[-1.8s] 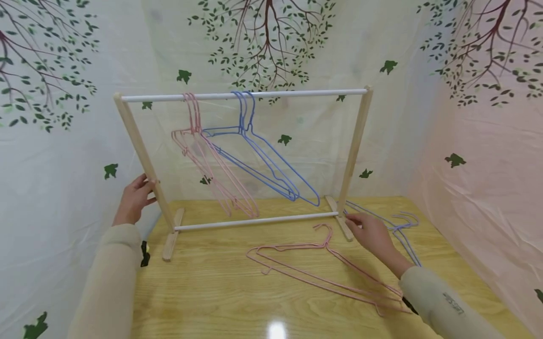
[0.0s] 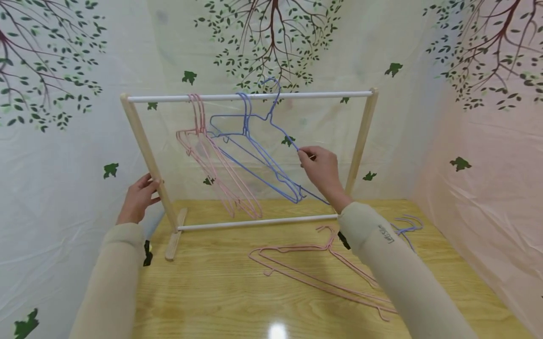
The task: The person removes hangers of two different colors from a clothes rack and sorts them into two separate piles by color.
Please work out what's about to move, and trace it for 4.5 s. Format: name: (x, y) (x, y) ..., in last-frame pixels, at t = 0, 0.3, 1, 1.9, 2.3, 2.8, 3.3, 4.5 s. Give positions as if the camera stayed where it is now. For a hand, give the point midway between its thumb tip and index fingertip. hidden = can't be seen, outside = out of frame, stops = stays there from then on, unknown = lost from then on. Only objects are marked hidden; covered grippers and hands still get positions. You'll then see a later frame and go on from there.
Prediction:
blue wire hanger: (273, 151) (294, 155) (338, 173) (387, 178) (425, 182) (435, 185) (408, 215) (388, 241)
right hand: (299, 151) (317, 154) (371, 182) (428, 205) (465, 212) (478, 217) (446, 234) (433, 247)

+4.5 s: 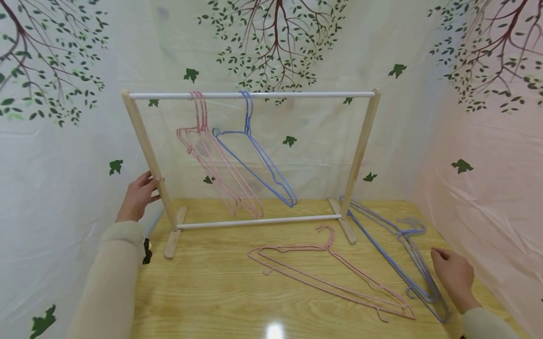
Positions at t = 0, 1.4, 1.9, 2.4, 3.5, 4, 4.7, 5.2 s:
light blue wire hanger: (257, 165) (257, 165) (257, 165) (256, 162) (292, 158) (314, 166) (346, 184) (371, 195)
right hand: (435, 249) (321, 179) (277, 158) (269, 157) (308, 158) (335, 169) (374, 195) (400, 208)

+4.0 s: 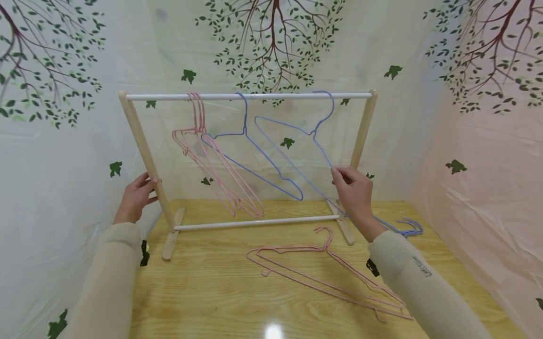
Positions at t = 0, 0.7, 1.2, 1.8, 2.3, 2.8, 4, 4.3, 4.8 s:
light blue wire hanger: (311, 168) (342, 186) (366, 196) (408, 196) (426, 201) (413, 222) (395, 255) (392, 255) (387, 251)
right hand: (333, 170) (371, 196) (396, 209) (440, 216) (458, 224) (435, 237) (417, 246) (409, 242) (369, 217)

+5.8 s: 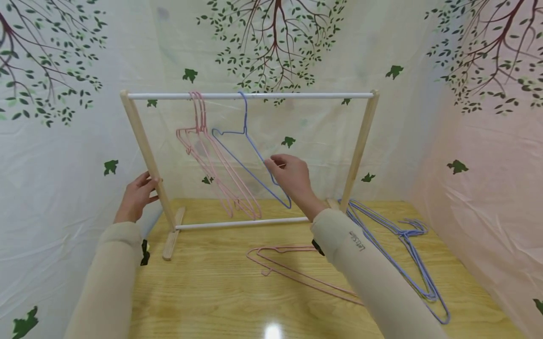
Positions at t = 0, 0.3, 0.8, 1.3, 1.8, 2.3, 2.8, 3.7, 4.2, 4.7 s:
blue notched hanger: (252, 165) (250, 164) (256, 156) (273, 149) (298, 158) (323, 173) (349, 182) (418, 184) (441, 192) (417, 213)
right hand: (268, 160) (261, 163) (270, 160) (290, 156) (318, 167) (348, 185) (375, 198) (442, 214) (460, 220) (437, 235)

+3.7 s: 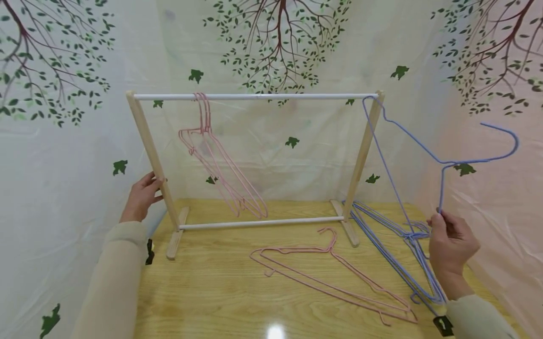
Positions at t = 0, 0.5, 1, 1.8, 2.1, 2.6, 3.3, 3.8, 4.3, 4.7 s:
blue notched hanger: (416, 184) (437, 191) (414, 210) (393, 238) (393, 241) (390, 246) (383, 236) stops
right hand: (437, 211) (454, 217) (432, 230) (415, 247) (418, 246) (411, 239) (340, 196) (272, 166) (235, 165) (242, 164)

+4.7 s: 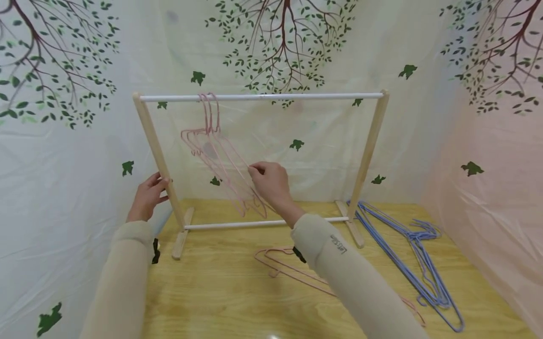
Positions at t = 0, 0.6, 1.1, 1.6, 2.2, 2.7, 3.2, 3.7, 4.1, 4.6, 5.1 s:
pink wire hanger: (233, 168) (246, 165) (268, 168) (280, 165) (305, 164) (322, 158) (332, 183) (337, 216) (334, 244) (329, 264) (330, 264)
right hand: (249, 169) (265, 166) (293, 169) (302, 170) (333, 170) (354, 174) (366, 200) (371, 232) (369, 258) (369, 279) (366, 273)

